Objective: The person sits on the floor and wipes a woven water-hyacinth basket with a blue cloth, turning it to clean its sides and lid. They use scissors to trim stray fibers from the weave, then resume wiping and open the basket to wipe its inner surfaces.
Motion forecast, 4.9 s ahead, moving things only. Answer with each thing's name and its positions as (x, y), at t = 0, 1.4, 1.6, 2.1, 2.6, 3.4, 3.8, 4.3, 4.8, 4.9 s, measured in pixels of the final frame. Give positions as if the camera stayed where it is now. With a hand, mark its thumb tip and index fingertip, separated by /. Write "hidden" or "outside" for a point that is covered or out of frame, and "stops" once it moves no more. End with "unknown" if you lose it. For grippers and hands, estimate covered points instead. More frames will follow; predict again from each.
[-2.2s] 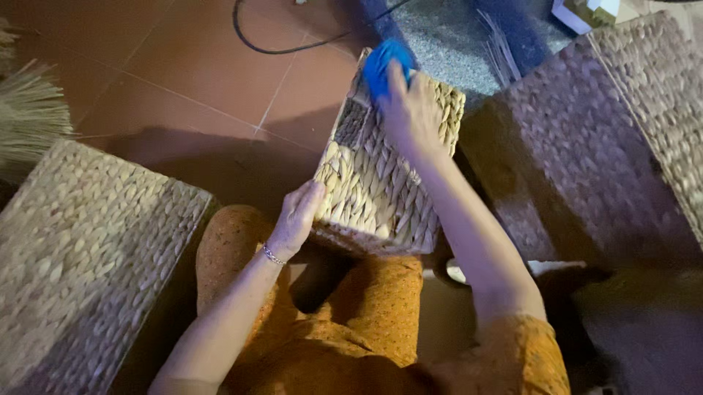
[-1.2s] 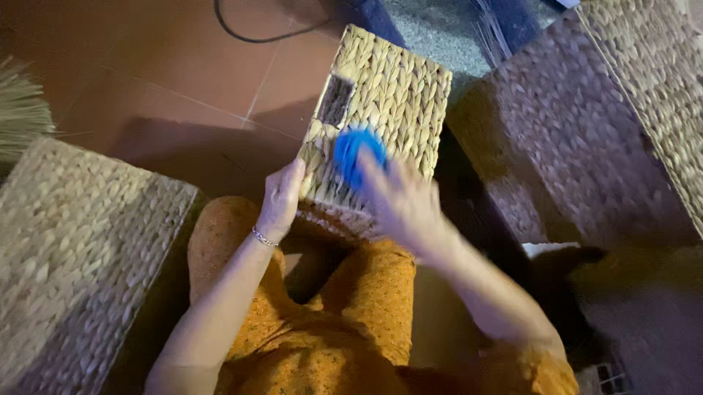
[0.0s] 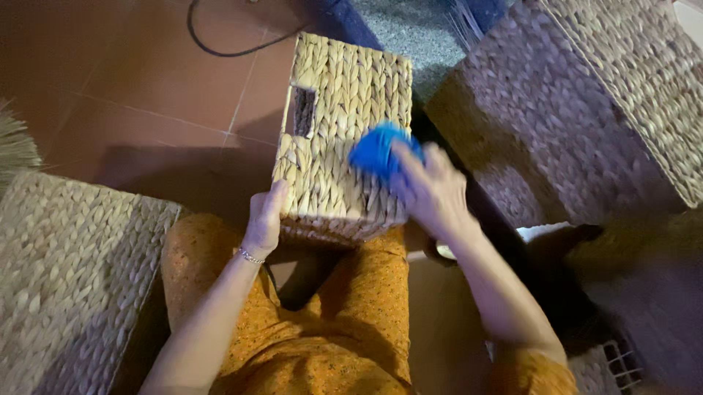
small woven basket with handle cutouts: (346, 137) (345, 100) (348, 93) (345, 122) (334, 115) (333, 129) (331, 110) (325, 110) (307, 126) (303, 125)
blue cloth: (384, 151) (422, 41) (429, 29) (443, 25) (333, 141) (279, 145) (283, 247) (292, 264) (336, 107) (315, 174)
left hand: (279, 185)/(280, 212) (288, 145)/(295, 154) (290, 146)/(298, 151) (271, 145)/(284, 160) (269, 145)/(282, 158) (252, 156)/(262, 181) (252, 151)/(271, 152) (255, 184)/(276, 189) (246, 170)/(272, 177) (245, 169)/(270, 177)
right hand: (396, 179)/(398, 144) (410, 75)/(436, 27) (417, 58)/(445, 14) (433, 47)/(455, 11) (336, 166)/(330, 155) (298, 161)/(276, 147) (311, 265)/(280, 251) (312, 281)/(288, 268) (328, 136)/(333, 98) (316, 203)/(318, 167)

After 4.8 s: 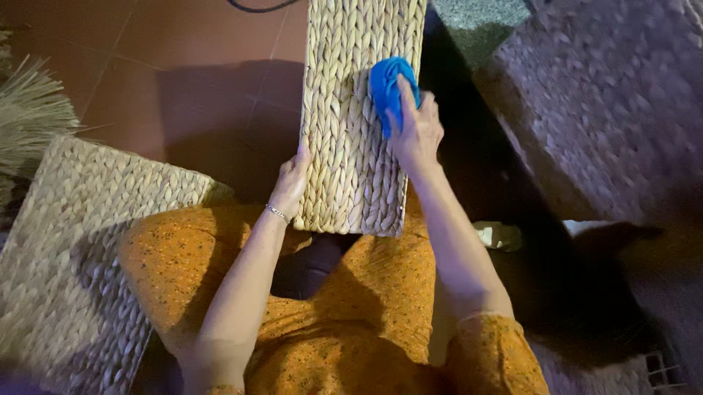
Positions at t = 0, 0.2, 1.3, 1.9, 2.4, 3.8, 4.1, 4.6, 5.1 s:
small woven basket with handle cutouts: (360, 104) (357, 104) (359, 114) (363, 112) (362, 107) (349, 103) (349, 104) (339, 107) (338, 114)
blue cloth: (393, 90) (368, 154) (340, 194) (304, 196) (326, 58) (386, 101) (363, 200) (378, 113) (381, 112)
left hand: (304, 145)/(324, 151) (303, 144)/(322, 151) (292, 172)/(303, 167) (273, 168)/(305, 181) (290, 168)/(304, 175) (310, 105)/(300, 78) (313, 102)/(307, 71) (297, 109)/(290, 77) (299, 109)/(291, 74)
right hand: (382, 118)/(392, 83) (366, 180)/(371, 148) (351, 205)/(338, 183) (325, 211)/(297, 191) (342, 79)/(325, 63) (389, 132)/(385, 109) (381, 203)/(364, 192) (388, 152)/(376, 124) (392, 144)/(385, 115)

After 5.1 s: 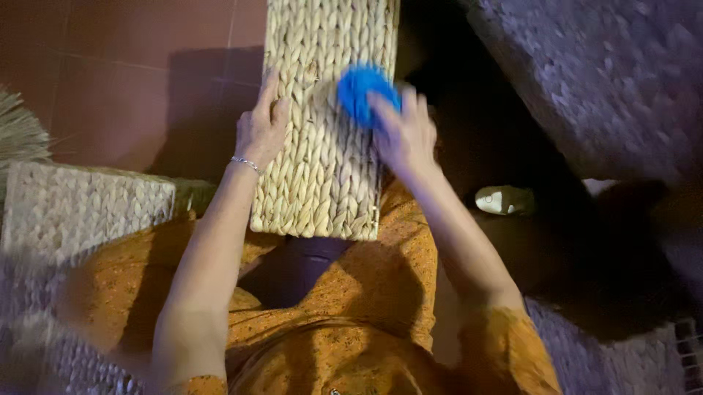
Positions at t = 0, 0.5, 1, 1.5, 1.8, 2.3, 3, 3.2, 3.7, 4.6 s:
small woven basket with handle cutouts: (325, 99) (323, 103) (319, 106) (325, 112) (321, 108) (328, 90) (329, 87) (329, 84) (329, 100) (327, 106)
blue cloth: (367, 94) (355, 243) (374, 53) (357, 211) (355, 30) (323, 238) (293, 214) (301, 228) (305, 88) (364, 141)
left hand: (285, 101)/(271, 65) (281, 103)/(266, 65) (276, 105)/(262, 73) (280, 109)/(267, 75) (276, 106)/(258, 73) (273, 98)/(288, 107) (257, 90)/(288, 109) (257, 88)/(297, 99) (254, 92)/(293, 97) (254, 158)/(275, 161)
right hand: (382, 125)/(371, 98) (383, 257)/(357, 242) (378, 93)/(373, 60) (381, 228)/(363, 211) (366, 65)/(359, 31) (341, 248)/(318, 242) (324, 224)/(298, 209) (324, 230)/(306, 223) (331, 118)/(315, 97) (370, 167)/(370, 144)

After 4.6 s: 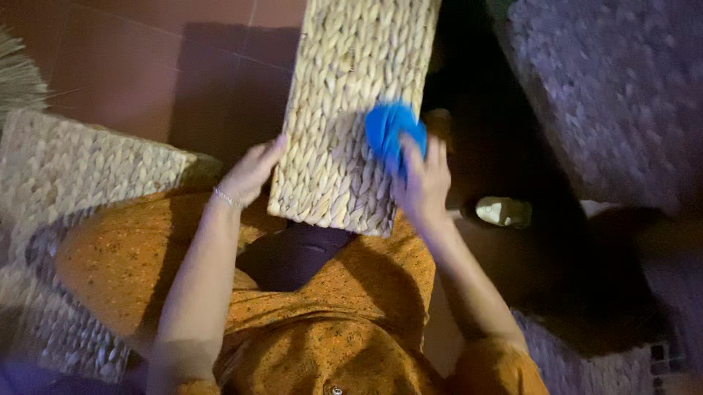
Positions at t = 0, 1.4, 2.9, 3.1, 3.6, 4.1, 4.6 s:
small woven basket with handle cutouts: (357, 99) (363, 76) (361, 4) (359, 27) outside outside outside
blue cloth: (394, 135) (413, 200) (350, 118) outside (328, 126) outside (341, 92)
left hand: (283, 139)/(298, 144) (285, 163)/(294, 181) outside outside outside outside outside
right hand: (395, 160)/(401, 139) (419, 209)/(421, 196) (376, 126)/(365, 115) outside (354, 146)/(341, 131) outside (366, 105)/(364, 93)

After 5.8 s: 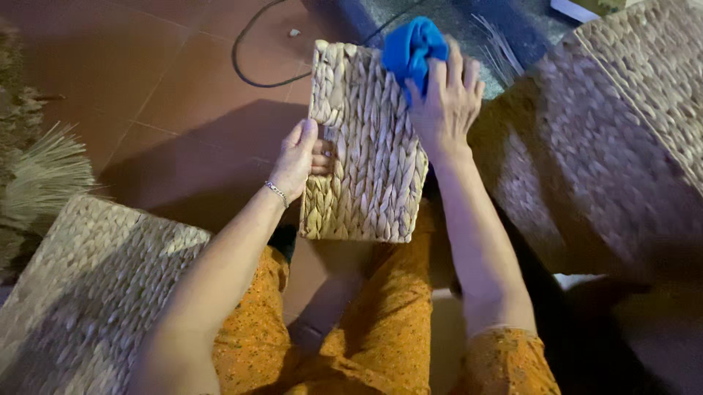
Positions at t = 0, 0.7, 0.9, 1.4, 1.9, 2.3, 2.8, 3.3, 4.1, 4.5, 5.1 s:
small woven basket with handle cutouts: (371, 145) (374, 140) (364, 142) (370, 136) (362, 143) (361, 139) (374, 141) (386, 141) (376, 128) (375, 136) (374, 129)
blue cloth: (414, 54) (413, 152) (435, 71) (405, 233) (420, 81) (393, 230) (405, 97) (366, 181) (352, 228) (400, 95) (350, 229)
left hand: (310, 120)/(324, 126) (316, 120)/(326, 124) (309, 120)/(320, 124) (313, 117)/(325, 119) (311, 123)/(320, 130) (306, 117)/(315, 126) (315, 121)/(332, 127) (328, 122)/(340, 122) (321, 114)/(336, 117) (315, 119)/(329, 117) (313, 114)/(334, 117)
right hand: (409, 82)/(424, 74) (411, 172)/(426, 158) (423, 108)/(450, 81) (403, 250)/(418, 231) (407, 115)/(433, 92) (390, 241)/(401, 225) (402, 125)/(415, 106) (384, 185)/(378, 179) (363, 247)/(358, 240) (390, 129)/(405, 106) (359, 242)/(352, 230)

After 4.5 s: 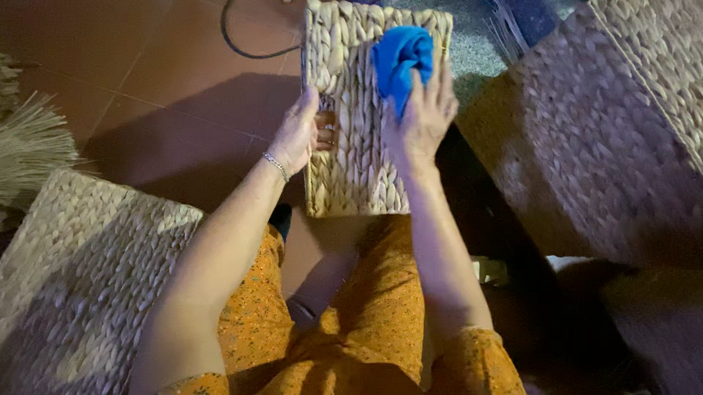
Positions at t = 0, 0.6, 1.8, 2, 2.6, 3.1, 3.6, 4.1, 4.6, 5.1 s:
small woven basket with handle cutouts: (373, 110) (373, 102) (354, 115) (355, 109) (343, 106) (261, 112) (298, 127) (280, 142) (270, 156) (273, 164)
blue cloth: (403, 64) (346, 210) (389, 73) (368, 192) (417, 143) (331, 147) (380, 158) (325, 152) (385, 181) (267, 197)
left hand: (309, 89)/(324, 89) (306, 83)/(329, 88) (291, 91)/(306, 98) (286, 83)/(304, 90) (271, 81)/(288, 91) (165, 96)/(189, 103) (210, 107)/(237, 116) (188, 142)/(174, 138) (189, 162)/(182, 155) (207, 195)/(191, 167)
right hand: (391, 102)/(407, 77) (355, 224)/(348, 211) (391, 107)/(400, 85) (372, 212)/(375, 197) (418, 157)/(420, 143) (326, 163)/(335, 148) (364, 179)/(375, 162) (329, 177)/(338, 170) (380, 189)/(391, 185) (278, 214)/(282, 196)

